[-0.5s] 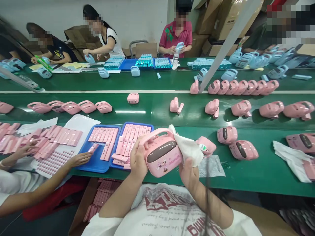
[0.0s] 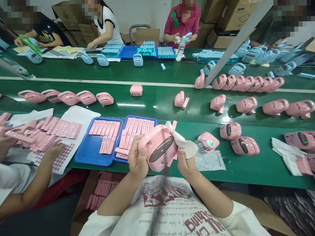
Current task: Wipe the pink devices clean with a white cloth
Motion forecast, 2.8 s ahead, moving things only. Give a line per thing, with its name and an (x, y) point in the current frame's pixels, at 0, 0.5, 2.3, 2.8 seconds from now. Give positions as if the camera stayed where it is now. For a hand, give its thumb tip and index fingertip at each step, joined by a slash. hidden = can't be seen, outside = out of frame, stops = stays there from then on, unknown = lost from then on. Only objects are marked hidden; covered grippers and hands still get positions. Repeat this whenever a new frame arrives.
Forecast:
white cloth: (184, 144) (194, 141) (188, 124) (216, 135)
pink toy speaker with handle: (158, 149) (177, 150) (176, 137) (158, 103)
left hand: (143, 147)/(150, 143) (164, 151)/(167, 147) (169, 129)/(171, 131) (157, 101)/(154, 101)
right hand: (179, 149)/(174, 133) (190, 149)/(180, 137) (192, 129)/(181, 126) (230, 130)/(222, 129)

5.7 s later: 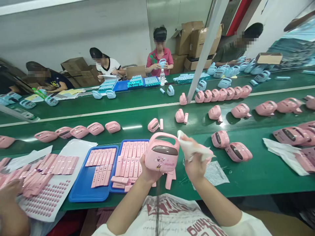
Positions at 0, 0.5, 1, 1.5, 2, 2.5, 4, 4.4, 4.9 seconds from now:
white cloth: (194, 147) (177, 146) (177, 151) (175, 147) (180, 138) (180, 149) (176, 160) (178, 160) (176, 156)
pink toy speaker with handle: (162, 154) (168, 166) (162, 169) (168, 164) (165, 150) hidden (137, 118) (142, 120) (142, 120)
pink stick-shaped toy microphone: hidden hidden hidden hidden hidden hidden (163, 157) (163, 158) (144, 120)
left hand: (144, 153)/(163, 149) (157, 162)/(170, 155) (149, 165)/(163, 157) (168, 169)/(164, 149) (154, 143)/(166, 145) unknown
right hand: (198, 147)/(185, 137) (185, 146)/(169, 150) (179, 149)/(174, 154) (174, 141)/(174, 146) (176, 146)/(170, 142) (168, 158)/(163, 146) (176, 158)/(173, 161) (177, 158)/(174, 161) (176, 154)/(173, 157)

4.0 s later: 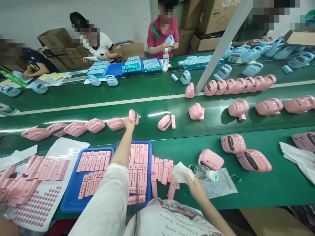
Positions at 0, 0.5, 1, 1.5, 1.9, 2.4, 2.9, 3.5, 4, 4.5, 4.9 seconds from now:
white cloth: (182, 173) (184, 173) (183, 170) (224, 168) (204, 172) (232, 173) (270, 176) (219, 171) (190, 211) (186, 195) (190, 186)
pink toy speaker with handle: (134, 117) (141, 120) stops
pink toy speaker with handle: (116, 124) (116, 124) (116, 124) (121, 131) (128, 140) (133, 220) hidden hidden outside outside (184, 188)
clear plastic bottle: (203, 172) (203, 172) (203, 172) (203, 172) (194, 173) (208, 176) (223, 179) (203, 172) stops
pink stick-shaped toy microphone: (166, 167) (166, 169) (142, 119) (149, 124) stops
left hand: (136, 120)/(133, 116) (168, 168)/(170, 161) (146, 128)/(147, 124) unknown
right hand: (182, 172)/(178, 171) (184, 173)/(178, 171) (184, 171)/(178, 169) (220, 181)/(216, 167) (208, 175)/(203, 168) unknown

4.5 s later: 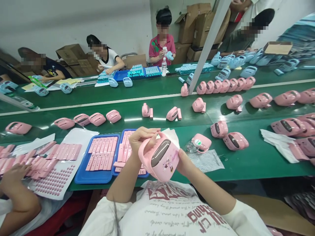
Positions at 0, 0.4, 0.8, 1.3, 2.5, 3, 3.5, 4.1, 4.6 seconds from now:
white cloth: (172, 137) (175, 133) (177, 130) (188, 125) (155, 142) (171, 150) (176, 159) (175, 160) (181, 163)
pink toy speaker with handle: (160, 157) (173, 141) (170, 143) (171, 149) (155, 128) (152, 123) (135, 108) (141, 112) (141, 112)
left hand: (159, 137)/(155, 138) (159, 138)/(157, 130) (169, 153)/(160, 135) (161, 155)/(165, 152) (159, 136)/(162, 135) (150, 127)/(151, 129) (140, 114)/(131, 112) (166, 142)/(165, 136) (171, 151)/(170, 147)
right hand: (177, 150)/(162, 145) (180, 141)/(174, 138) (174, 138)/(171, 132) (193, 119)/(186, 128) (156, 152)/(147, 148) (169, 138)/(169, 147) (174, 157)/(174, 163) (173, 158)/(174, 163) (176, 156)/(176, 162)

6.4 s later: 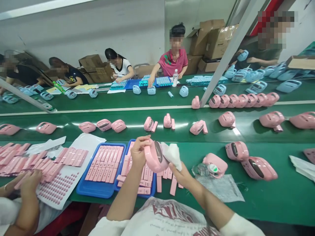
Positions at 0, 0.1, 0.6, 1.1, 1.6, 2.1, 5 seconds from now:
white cloth: (173, 155) (170, 156) (176, 180) (155, 220) (191, 162) (187, 161) (241, 172)
pink toy speaker with handle: (157, 157) (161, 165) (164, 184) (167, 190) (172, 168) (177, 172) (144, 122)
left hand: (150, 145)/(150, 146) (159, 153)/(157, 154) (167, 164)/(163, 164) (177, 170)/(174, 163) (176, 181)/(165, 157) (172, 180)/(176, 170) (163, 143)/(161, 139)
right hand: (171, 162)/(165, 155) (170, 166)/(160, 153) (178, 196)/(164, 178) (182, 188)/(161, 172) (182, 172)/(178, 152) (192, 147)/(192, 158) (247, 165)/(245, 168)

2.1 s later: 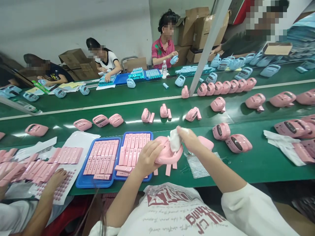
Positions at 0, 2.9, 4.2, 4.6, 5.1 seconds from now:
white cloth: (175, 140) (222, 146) hidden (232, 137) (217, 136)
pink toy speaker with handle: (166, 150) (137, 115) stops
pink toy speaker with handle: (116, 120) (116, 120) (126, 114) (121, 119) (140, 148)
clear plastic bottle: (189, 151) (189, 151) (189, 151) (204, 142) (199, 142)
left hand: (163, 158)/(165, 147) (156, 133)/(154, 129) (125, 118)/(119, 115) (115, 122)/(115, 121) (136, 140)/(134, 141)
right hand: (177, 126)/(179, 137) (226, 140)/(225, 143) unknown

